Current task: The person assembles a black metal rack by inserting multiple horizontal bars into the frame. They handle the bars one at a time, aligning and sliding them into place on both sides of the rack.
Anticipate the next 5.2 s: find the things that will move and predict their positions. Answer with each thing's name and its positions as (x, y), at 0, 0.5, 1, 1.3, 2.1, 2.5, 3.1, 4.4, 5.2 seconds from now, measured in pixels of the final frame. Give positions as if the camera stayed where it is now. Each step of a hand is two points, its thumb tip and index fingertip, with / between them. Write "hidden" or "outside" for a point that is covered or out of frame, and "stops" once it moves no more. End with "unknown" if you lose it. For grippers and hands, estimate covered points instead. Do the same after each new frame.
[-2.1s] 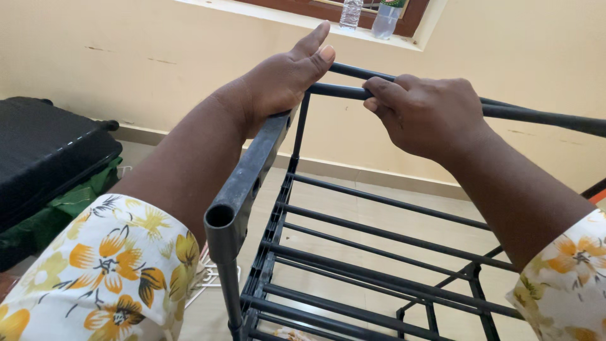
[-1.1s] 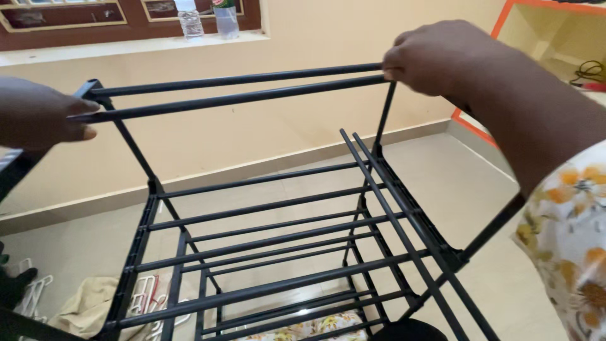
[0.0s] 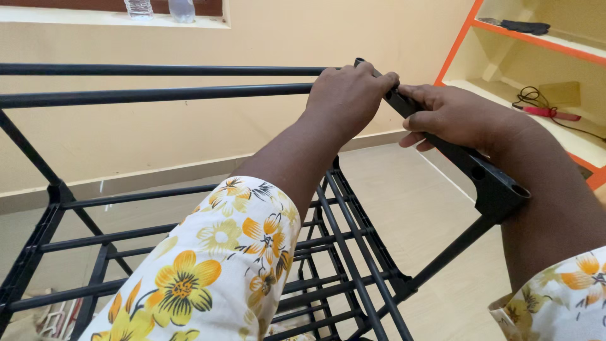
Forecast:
black metal bar: (180, 93) (174, 99) (197, 109) (219, 107) (230, 100) (238, 100) (238, 102) hidden hidden
black metal bar: (343, 248) (343, 248) (343, 248) (343, 248) (343, 248) (343, 248) (343, 248) (337, 279) outside
black metal bar: (362, 248) (362, 248) (362, 248) (362, 248) (362, 248) (362, 248) (362, 248) (362, 267) outside
left hand: (372, 91)/(390, 76) (378, 99)/(395, 83) (364, 114)/(382, 104) (362, 112)/(383, 100) (360, 99)/(381, 87) (374, 100)/(362, 96) (374, 102)/(360, 96) outside/(385, 323) outside
right hand: (400, 120)/(394, 96) (401, 116)/(397, 99) (401, 119)/(395, 91) (400, 119)/(394, 90) (405, 121)/(401, 89) (418, 72)/(401, 92) (411, 109)/(395, 105) outside/(395, 326) outside

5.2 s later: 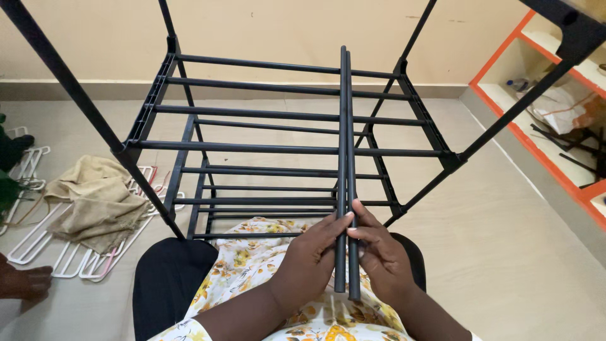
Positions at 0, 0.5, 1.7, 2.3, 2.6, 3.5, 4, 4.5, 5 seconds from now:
black metal bar: (343, 161) (323, 147) (296, 135) (304, 150) (306, 152) (303, 148) (304, 149) (306, 146) (309, 138)
black metal bar: (351, 166) (337, 148) (319, 151) (326, 152) (326, 154) (318, 144) (315, 144) (316, 143) (318, 138)
left hand: (335, 249)/(352, 215) (337, 246)/(342, 209) (344, 248)/(345, 205) (343, 248)/(319, 196) (343, 247)/(321, 194) (337, 251)/(317, 191) (335, 246)/(316, 189) (332, 243)/(311, 190) (336, 248)/(318, 197)
right hand: (359, 251)/(349, 232) (351, 227)/(347, 219) (351, 243)/(349, 211) (356, 238)/(352, 206) (351, 230)/(349, 199) (354, 230)/(342, 199) (350, 240)/(343, 205) (353, 238)/(344, 205) (347, 238)/(338, 209)

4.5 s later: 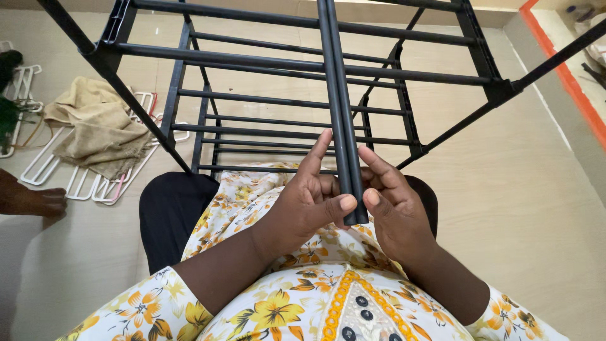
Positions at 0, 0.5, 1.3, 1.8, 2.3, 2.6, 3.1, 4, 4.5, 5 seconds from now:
black metal bar: (340, 71) (341, 69) (344, 70) (346, 74) (348, 79) (351, 79) (347, 78) (344, 62) (342, 62) (349, 67)
left hand: (347, 201)/(325, 136) (352, 207)/(332, 144) (351, 212)/(333, 148) (349, 200)/(334, 146) (350, 205)/(332, 145) (348, 205)/(329, 147) (350, 205)/(329, 149) (356, 222)/(320, 150) (348, 183)/(316, 143) (353, 100)/(353, 98)
right hand: (371, 196)/(362, 156) (364, 195)/(354, 159) (357, 200)/(357, 155) (365, 198)/(359, 154) (365, 200)/(359, 157) (368, 200)/(357, 160) (360, 202)/(356, 156) (343, 147)/(334, 140) (337, 115)/(331, 117) (354, 120)/(337, 141)

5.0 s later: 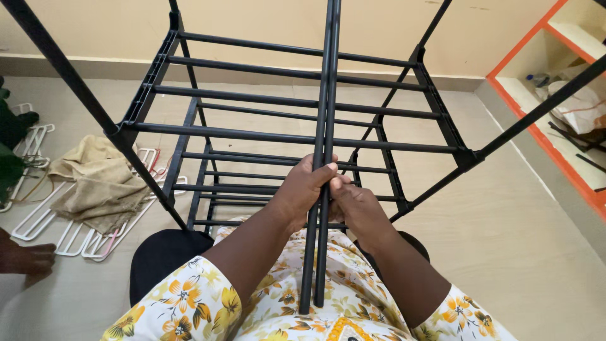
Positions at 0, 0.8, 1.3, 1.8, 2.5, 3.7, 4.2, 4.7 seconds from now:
left hand: (334, 165)/(335, 162) (337, 174)/(339, 171) (338, 174)/(340, 172) (337, 175)/(337, 173) (338, 174)/(338, 172) (338, 174)/(339, 172) (341, 186)/(338, 171) (339, 183)/(336, 171)
right hand: (336, 181)/(323, 199) (341, 144)/(335, 146) (340, 144)/(337, 147) (340, 143)/(339, 145) (338, 144)/(339, 144) (335, 143)/(337, 143) (330, 173)/(342, 147) (336, 171)/(339, 147)

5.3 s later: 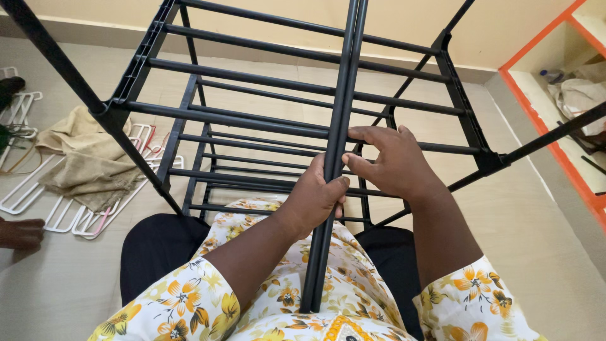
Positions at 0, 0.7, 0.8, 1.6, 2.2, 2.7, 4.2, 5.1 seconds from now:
black metal bar: (344, 125) (344, 124) (344, 124) (347, 119) (349, 116) (348, 120) (350, 132) (355, 135)
left hand: (348, 178)/(346, 166) (348, 179)/(346, 166) (349, 178)/(345, 167) (346, 170)/(346, 162) (345, 171)/(347, 164) (344, 172)/(348, 162) (351, 180)/(344, 168) (331, 178)/(350, 168)
right hand: (348, 164)/(352, 137) (334, 169)/(350, 136) (333, 170)/(352, 139) (340, 121)/(357, 108) (337, 134)/(345, 121) (340, 135)/(360, 99) (345, 176)/(341, 163) (351, 175)/(347, 160)

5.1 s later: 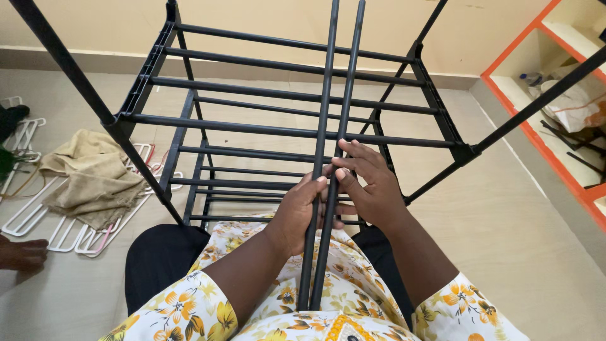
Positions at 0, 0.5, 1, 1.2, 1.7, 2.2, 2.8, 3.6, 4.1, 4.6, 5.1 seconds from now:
black metal bar: (321, 137) (332, 136) (334, 133) (334, 133) (332, 139) (329, 144) (331, 142) (332, 151) (333, 152) (337, 147) (330, 110)
black metal bar: (341, 137) (338, 134) (336, 130) (334, 131) (337, 135) (340, 141) (342, 141) (396, 133) (419, 126) (438, 131) (438, 131)
left hand: (321, 178)/(339, 168) (337, 197)/(342, 190) (339, 197)/(342, 189) (337, 197)/(341, 190) (335, 200)/(339, 189) (335, 195)/(338, 197) (330, 194)/(331, 191) (350, 186)/(351, 175) (354, 187)/(350, 174) (358, 196)/(351, 177) (355, 190)/(348, 160)
right hand: (339, 174)/(335, 161) (339, 176)/(332, 161) (333, 197)/(315, 186) (338, 174)/(320, 164) (335, 139)/(335, 111) (330, 195)/(326, 185) (327, 223)/(332, 196) (391, 190)/(393, 164) (417, 173)/(416, 157) (470, 161)/(470, 149) (394, 91)/(387, 63)

